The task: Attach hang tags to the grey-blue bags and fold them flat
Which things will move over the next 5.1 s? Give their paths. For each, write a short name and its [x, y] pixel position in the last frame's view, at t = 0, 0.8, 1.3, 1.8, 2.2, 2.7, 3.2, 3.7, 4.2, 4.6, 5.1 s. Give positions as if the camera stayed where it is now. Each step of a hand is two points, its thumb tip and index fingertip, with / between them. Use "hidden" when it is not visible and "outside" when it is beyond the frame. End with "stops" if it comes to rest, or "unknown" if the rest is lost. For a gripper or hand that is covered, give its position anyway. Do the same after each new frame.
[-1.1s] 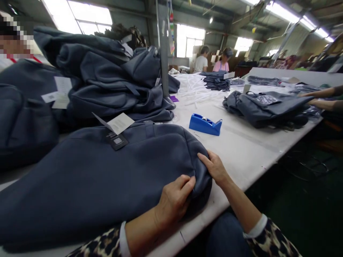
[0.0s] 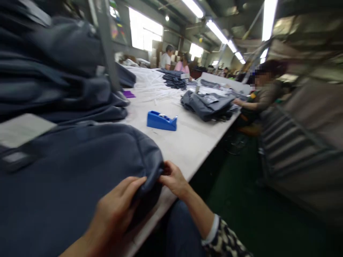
grey-blue bag with hang tags: [67, 187] hidden hidden [82, 187] [6, 219] [3, 217] [2, 219] [4, 217] [3, 218] outside [11, 216]

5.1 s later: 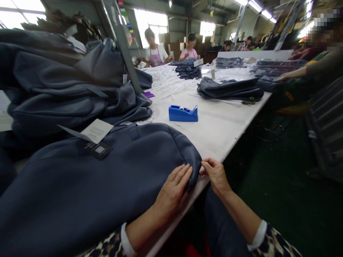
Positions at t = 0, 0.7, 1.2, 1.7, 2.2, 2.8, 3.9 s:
grey-blue bag with hang tags: [102, 184] [106, 181] [106, 180] [105, 182] [99, 193] [100, 194] [142, 162]
left hand: [186, 187]/[193, 169] [184, 184]/[192, 169] [181, 183]/[189, 169] [186, 190]/[199, 177] [188, 196]/[197, 177] [178, 198]/[182, 178] [114, 215]/[119, 203]
right hand: [201, 160]/[202, 164] [195, 157]/[199, 159] [193, 165]/[198, 154] [200, 166]/[198, 154] [190, 159]/[192, 154] [170, 190]/[166, 167] [171, 193]/[156, 185]

